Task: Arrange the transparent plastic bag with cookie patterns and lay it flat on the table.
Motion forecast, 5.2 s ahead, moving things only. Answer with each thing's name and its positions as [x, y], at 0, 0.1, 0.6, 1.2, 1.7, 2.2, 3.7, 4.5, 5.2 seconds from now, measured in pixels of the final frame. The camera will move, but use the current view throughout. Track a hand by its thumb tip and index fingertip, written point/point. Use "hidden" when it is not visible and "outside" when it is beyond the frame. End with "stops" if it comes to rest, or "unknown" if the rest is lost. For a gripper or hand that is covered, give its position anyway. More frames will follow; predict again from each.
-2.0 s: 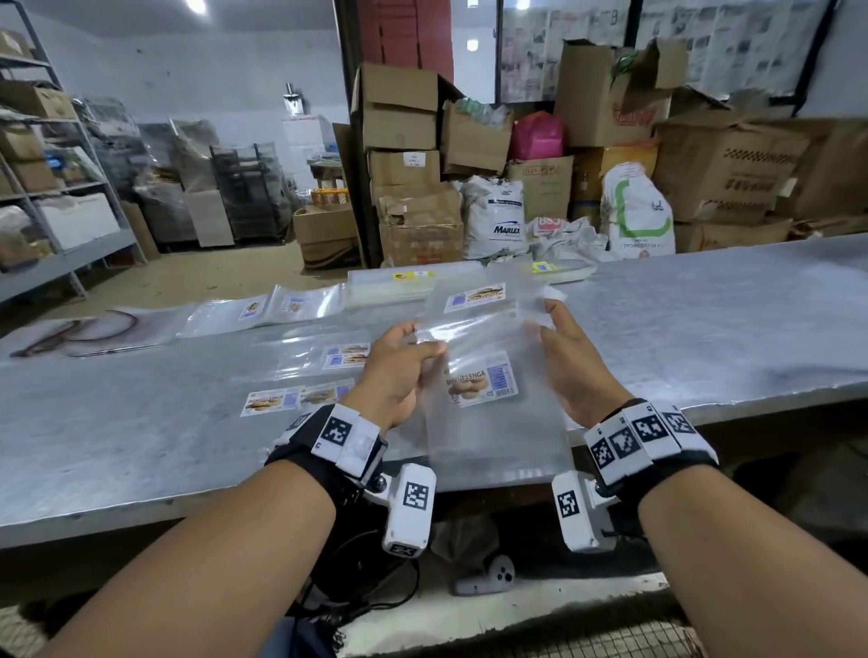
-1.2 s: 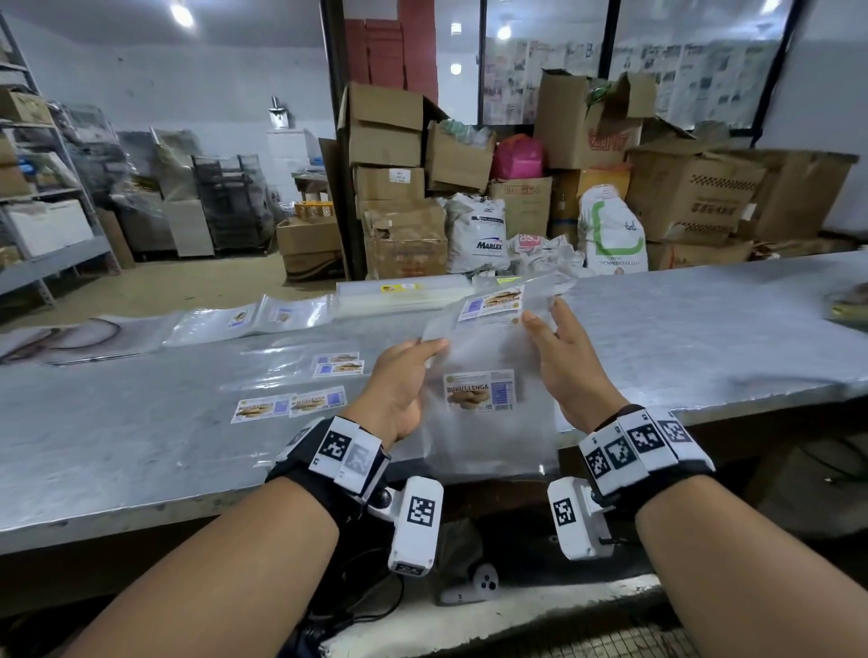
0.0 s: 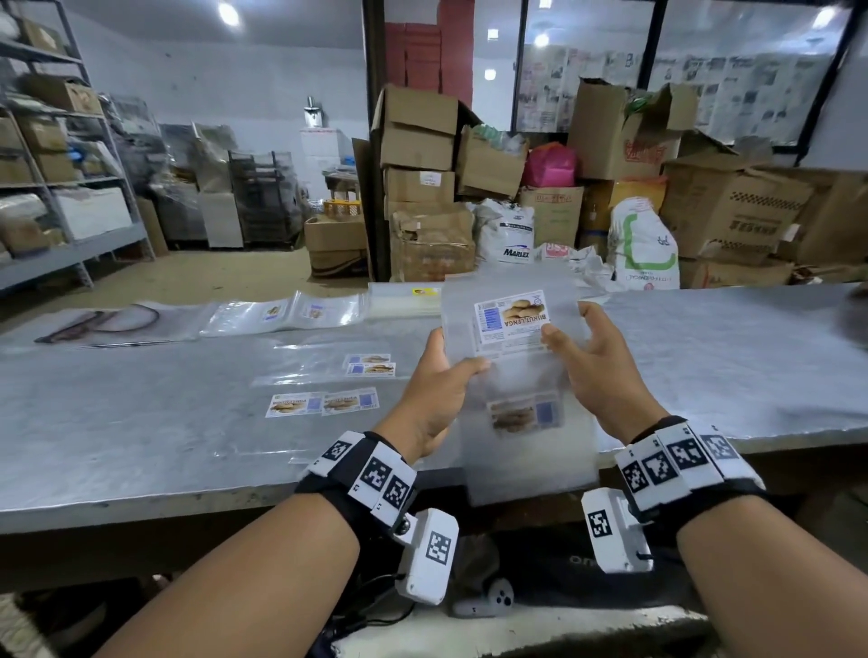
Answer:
stack of clear plastic bags with cookie labels: [521, 383] [514, 382] [483, 414] [475, 423] [476, 428] [478, 427] [517, 415] [489, 427] [491, 431]
clear plastic bag with cookie label: [349, 402] [349, 402] [349, 402] [355, 404] [358, 405] [365, 338] [515, 410] [486, 414] [490, 416]
clear plastic bag with cookie label: [293, 404] [293, 404] [293, 404] [293, 404] [293, 404] [293, 404] [293, 404] [310, 402] [349, 402]
left hand: [485, 365]/[473, 335] [481, 367]/[469, 339] [379, 386]/[364, 372] [342, 402]/[320, 377] [346, 393]/[325, 390] [344, 315]/[344, 262] [488, 379]/[469, 366] [334, 389]/[315, 369] [365, 394]/[327, 379]
right hand: [547, 322]/[553, 311] [538, 317]/[542, 308] [502, 350]/[513, 335] [494, 366]/[500, 355] [493, 366]/[500, 355] [501, 363]/[509, 355] [558, 342]/[564, 335] [513, 357]/[518, 357] [517, 361]/[526, 360]

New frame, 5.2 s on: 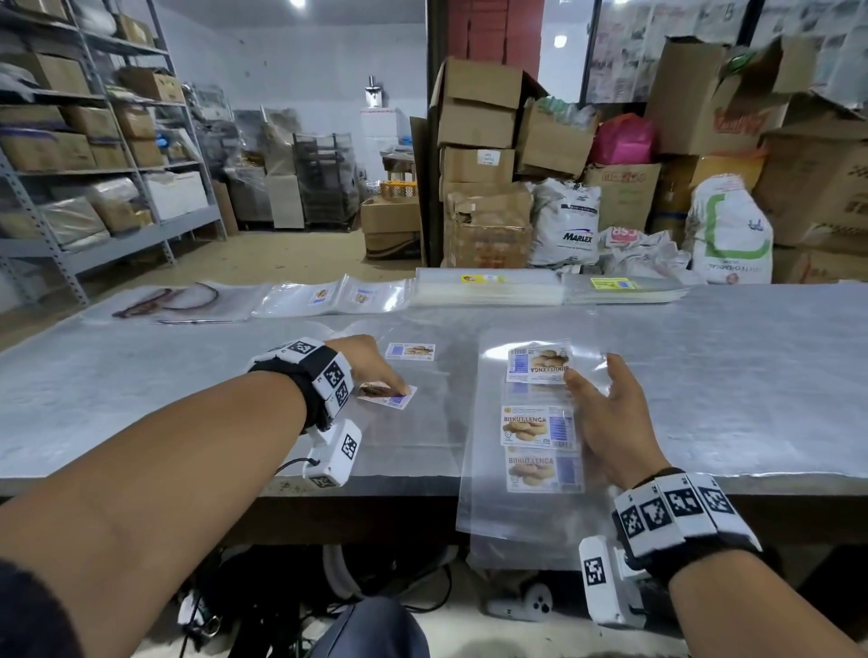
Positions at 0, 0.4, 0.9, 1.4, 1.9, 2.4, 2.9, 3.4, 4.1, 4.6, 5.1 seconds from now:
stack of clear plastic bags with cookie labels: [537, 441] [536, 441] [537, 444] [537, 440] [537, 440] [544, 453] [536, 445] [543, 435] [510, 403] [472, 350] [436, 386]
clear plastic bag with cookie label: [387, 395] [382, 402] [380, 400] [382, 393] [470, 286] [517, 423] [553, 297] [525, 404] [505, 390] hidden hidden
left hand: [404, 387]/[368, 368] [403, 391]/[364, 385] [402, 395]/[377, 382] [384, 364]/[401, 346] [443, 263]/[443, 175] [491, 394]/[489, 364] [529, 260]/[526, 180] [501, 383]/[494, 343] [481, 370]/[464, 339] [404, 311]/[362, 246] [363, 346]/[362, 352]
right hand: [572, 364]/[583, 364] [569, 364]/[580, 354] [572, 366]/[582, 355] [577, 365]/[580, 360] [576, 366]/[596, 349] [596, 366]/[598, 357] [592, 372]/[600, 362] [591, 364]/[594, 362] [611, 317]/[587, 312] [484, 302]/[482, 270] [415, 340]/[415, 316]

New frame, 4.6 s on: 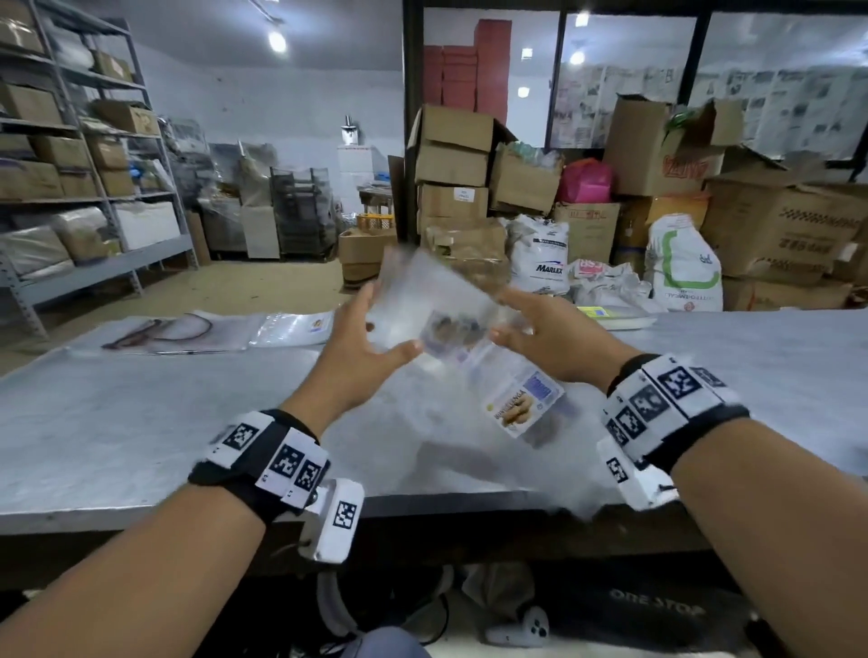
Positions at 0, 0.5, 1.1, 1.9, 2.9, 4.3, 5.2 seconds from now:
stack of clear plastic bags with cookie labels: [481, 373] [450, 407] [420, 395] [419, 395] [422, 395] [420, 402] [420, 385]
left hand: [420, 338]/[378, 280] [379, 372]/[379, 378] [333, 365]/[332, 371] [320, 386]/[313, 366] [350, 383]/[349, 363] [331, 374]/[330, 353] [327, 369]/[328, 348]
right hand: [493, 329]/[488, 302] [430, 365]/[427, 343] [499, 370]/[498, 348] [518, 376]/[521, 352] [500, 383]/[501, 365] [516, 376]/[510, 362] [514, 365]/[510, 360]

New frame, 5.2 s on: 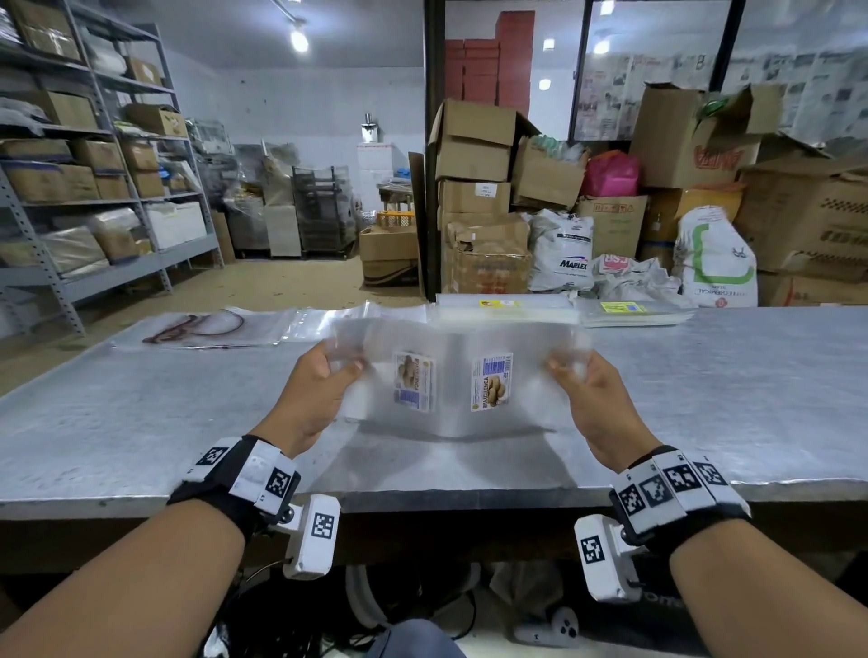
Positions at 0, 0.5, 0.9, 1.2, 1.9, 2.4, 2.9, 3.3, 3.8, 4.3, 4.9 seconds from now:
stack of clear plastic bags with cookie labels: [456, 380] [457, 389] [455, 387] [457, 389] [456, 391] [439, 383] [438, 377] [442, 391] [419, 367] [357, 268] [361, 298]
left hand: [362, 363]/[363, 343] [360, 366]/[364, 352] [356, 370]/[353, 351] [357, 370]/[354, 352] [352, 377]/[352, 361] [339, 372]/[337, 360] [340, 373]/[339, 364] [347, 370]/[345, 356] [315, 356]/[316, 340] [269, 262]/[253, 235] [297, 295]/[293, 272]
right hand: [552, 360]/[547, 355] [553, 367]/[546, 354] [554, 372]/[554, 365] [554, 368]/[553, 361] [554, 369]/[551, 365] [534, 369]/[529, 363] [536, 373]/[532, 368] [536, 378]/[537, 368] [521, 354]/[523, 339] [440, 254]/[448, 229] [425, 281]/[425, 265]

